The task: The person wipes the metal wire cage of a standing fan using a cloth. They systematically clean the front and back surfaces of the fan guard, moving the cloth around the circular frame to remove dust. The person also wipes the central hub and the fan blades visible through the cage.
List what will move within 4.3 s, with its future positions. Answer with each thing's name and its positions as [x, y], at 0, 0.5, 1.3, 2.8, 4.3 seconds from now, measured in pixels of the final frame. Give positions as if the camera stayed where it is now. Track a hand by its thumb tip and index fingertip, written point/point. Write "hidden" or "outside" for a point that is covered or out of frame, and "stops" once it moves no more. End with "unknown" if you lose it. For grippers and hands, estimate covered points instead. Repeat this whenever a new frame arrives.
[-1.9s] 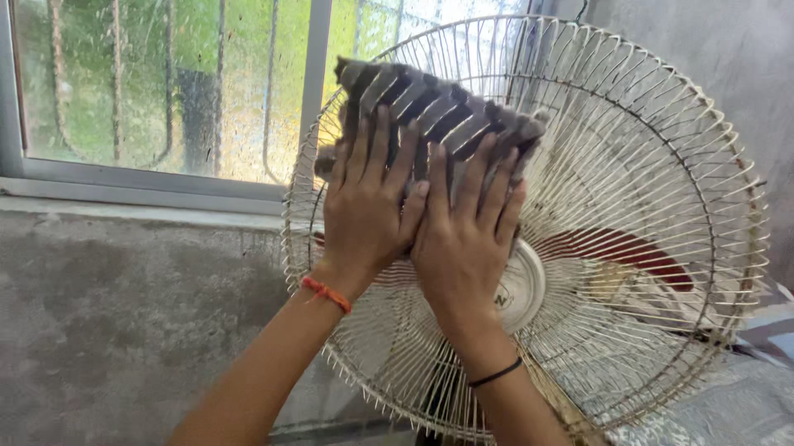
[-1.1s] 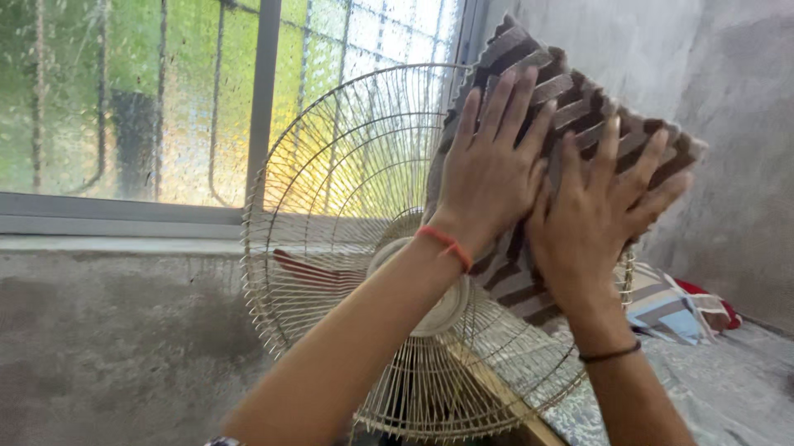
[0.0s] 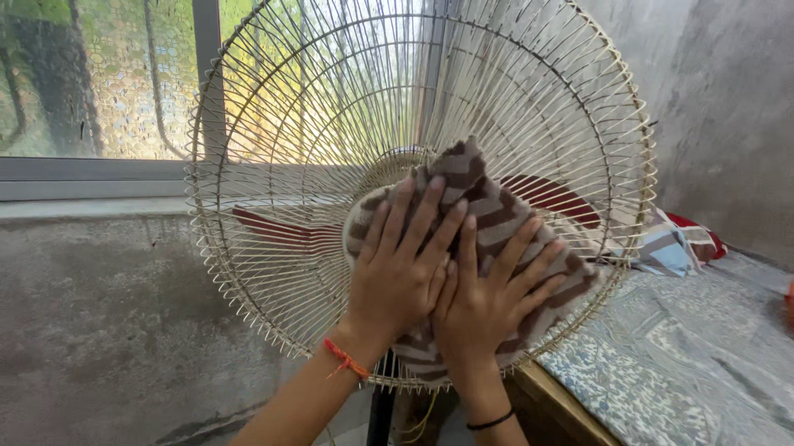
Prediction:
brown zigzag-striped cloth: [465, 254] [484, 240] [557, 123] [610, 171] [502, 34]
left hand: [446, 253]/[458, 203] [487, 211]/[495, 154] [589, 104]/[591, 30] [667, 221]/[692, 150] [538, 5]/outside
right hand: [455, 256]/[468, 217] [472, 245]/[513, 199] [567, 113]/[609, 56] [636, 216]/[679, 172] [544, 8]/outside

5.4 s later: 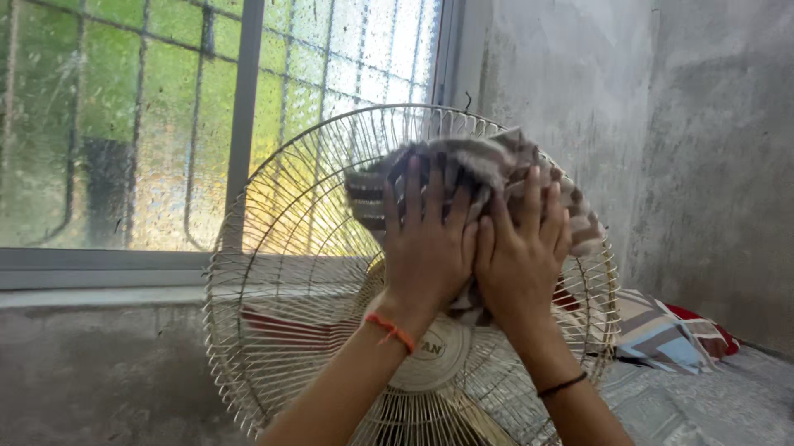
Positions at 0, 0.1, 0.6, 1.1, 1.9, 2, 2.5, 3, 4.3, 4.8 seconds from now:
brown zigzag-striped cloth: [469, 211] [450, 229] [398, 144] [395, 128] [383, 284] [397, 292] [396, 304] [388, 387] [427, 202] [383, 359]
left hand: [477, 221]/[462, 177] [452, 253]/[432, 203] [380, 85]/[367, 99] [371, 61]/[350, 91] [378, 297]/[368, 250] [397, 287]/[386, 241] [403, 299]/[398, 248] [393, 408]/[379, 357] [443, 152]/[424, 107] [404, 369]/[394, 311]
right hand: [488, 219]/[495, 182] [459, 257]/[458, 215] [387, 92]/[395, 88] [380, 69]/[404, 89] [390, 300]/[394, 257] [412, 294]/[411, 252] [404, 316]/[416, 275] [397, 419]/[411, 380] [453, 159]/[475, 104] [404, 378]/[410, 340]

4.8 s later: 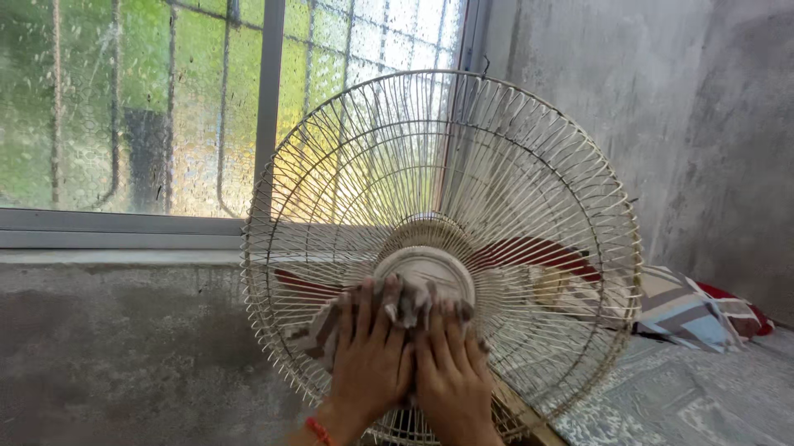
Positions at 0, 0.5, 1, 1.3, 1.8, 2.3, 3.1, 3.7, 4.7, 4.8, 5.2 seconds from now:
brown zigzag-striped cloth: [397, 328] [539, 174] [524, 184] [524, 232] [484, 290] [546, 165] [537, 263] [444, 237] [411, 237] [409, 288] [371, 410]
left hand: [415, 339]/[408, 286] [543, 141]/[535, 94] [565, 134]/[560, 100] [518, 228]/[535, 172] [485, 300]/[495, 250] [565, 105]/[544, 90] [550, 282]/[560, 225] [436, 230]/[410, 167] [401, 274]/[393, 215] [396, 327]/[387, 269] [361, 427]/[339, 371]
right hand: [415, 346]/[422, 313] [564, 152]/[587, 101] [568, 140]/[582, 106] [530, 226]/[547, 181] [497, 293]/[516, 244] [579, 104]/[574, 104] [552, 294]/[571, 253] [445, 236]/[467, 176] [413, 275]/[429, 225] [411, 326]/[422, 277] [377, 426]/[371, 375]

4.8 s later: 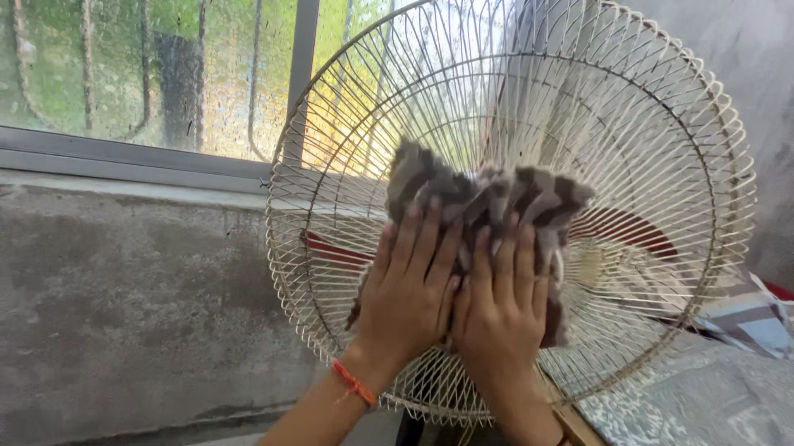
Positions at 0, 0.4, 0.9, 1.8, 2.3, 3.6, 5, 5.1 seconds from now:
brown zigzag-striped cloth: [471, 242] [420, 350] [388, 83] [383, 345] [564, 101] [510, 215] [474, 352] [481, 340]
left hand: [454, 277]/[452, 221] [410, 363]/[394, 311] [350, 56]/[321, 11] [362, 403]/[355, 360] [538, 95]/outside [466, 108]/[473, 111] [476, 390]/[480, 329] [495, 366]/[501, 306]
right hand: [469, 278]/[487, 232] [423, 365]/[422, 319] [345, 31]/outside [372, 397]/[382, 353] [538, 115]/[572, 19] [568, 100]/[604, 33] [481, 389]/[508, 352] [518, 357]/[555, 316]

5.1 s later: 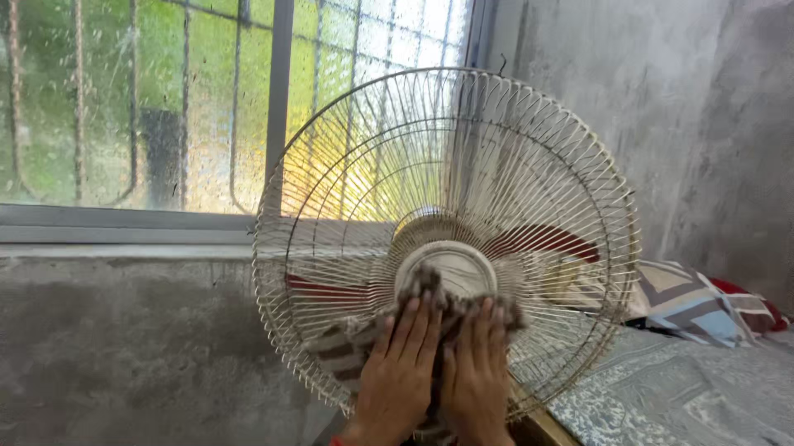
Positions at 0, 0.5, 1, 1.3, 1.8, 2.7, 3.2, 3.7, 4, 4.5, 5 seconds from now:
brown zigzag-striped cloth: [422, 337] [510, 179] [494, 237] [460, 355] [420, 303] outside outside outside outside outside outside
left hand: [433, 355]/[432, 308] [554, 118]/[535, 91] [523, 248]/[532, 195] [465, 387]/[460, 334] [443, 299]/[424, 239] outside outside outside outside outside outside
right hand: [451, 347]/[474, 311] [566, 122]/[563, 128] [531, 247]/[555, 204] [477, 380]/[501, 341] [446, 303]/[462, 258] outside outside outside outside outside outside

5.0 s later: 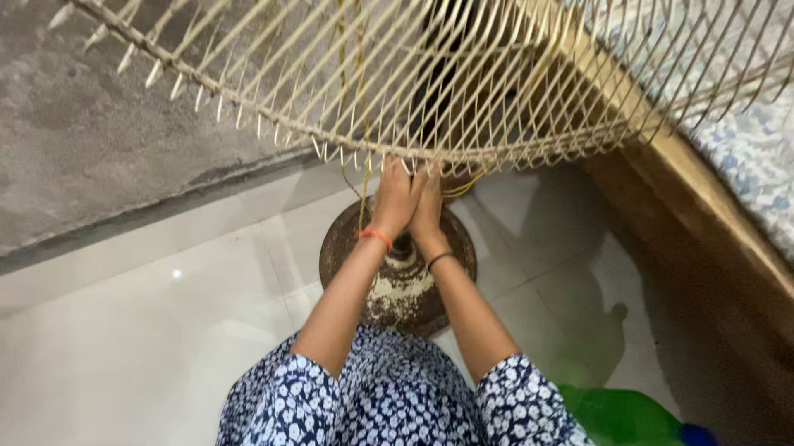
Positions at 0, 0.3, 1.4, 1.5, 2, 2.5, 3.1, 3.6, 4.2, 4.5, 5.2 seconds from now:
brown zigzag-striped cloth: [411, 173] [407, 202] [392, 303] [395, 301] outside hidden hidden hidden hidden hidden hidden
left hand: [426, 170]/[406, 157] [422, 198]/[395, 181] [386, 276]/[394, 267] [391, 277]/[401, 266] unknown
right hand: [420, 166]/[430, 156] [412, 200]/[429, 187] [402, 279]/[397, 280] [404, 277]/[404, 274] unknown

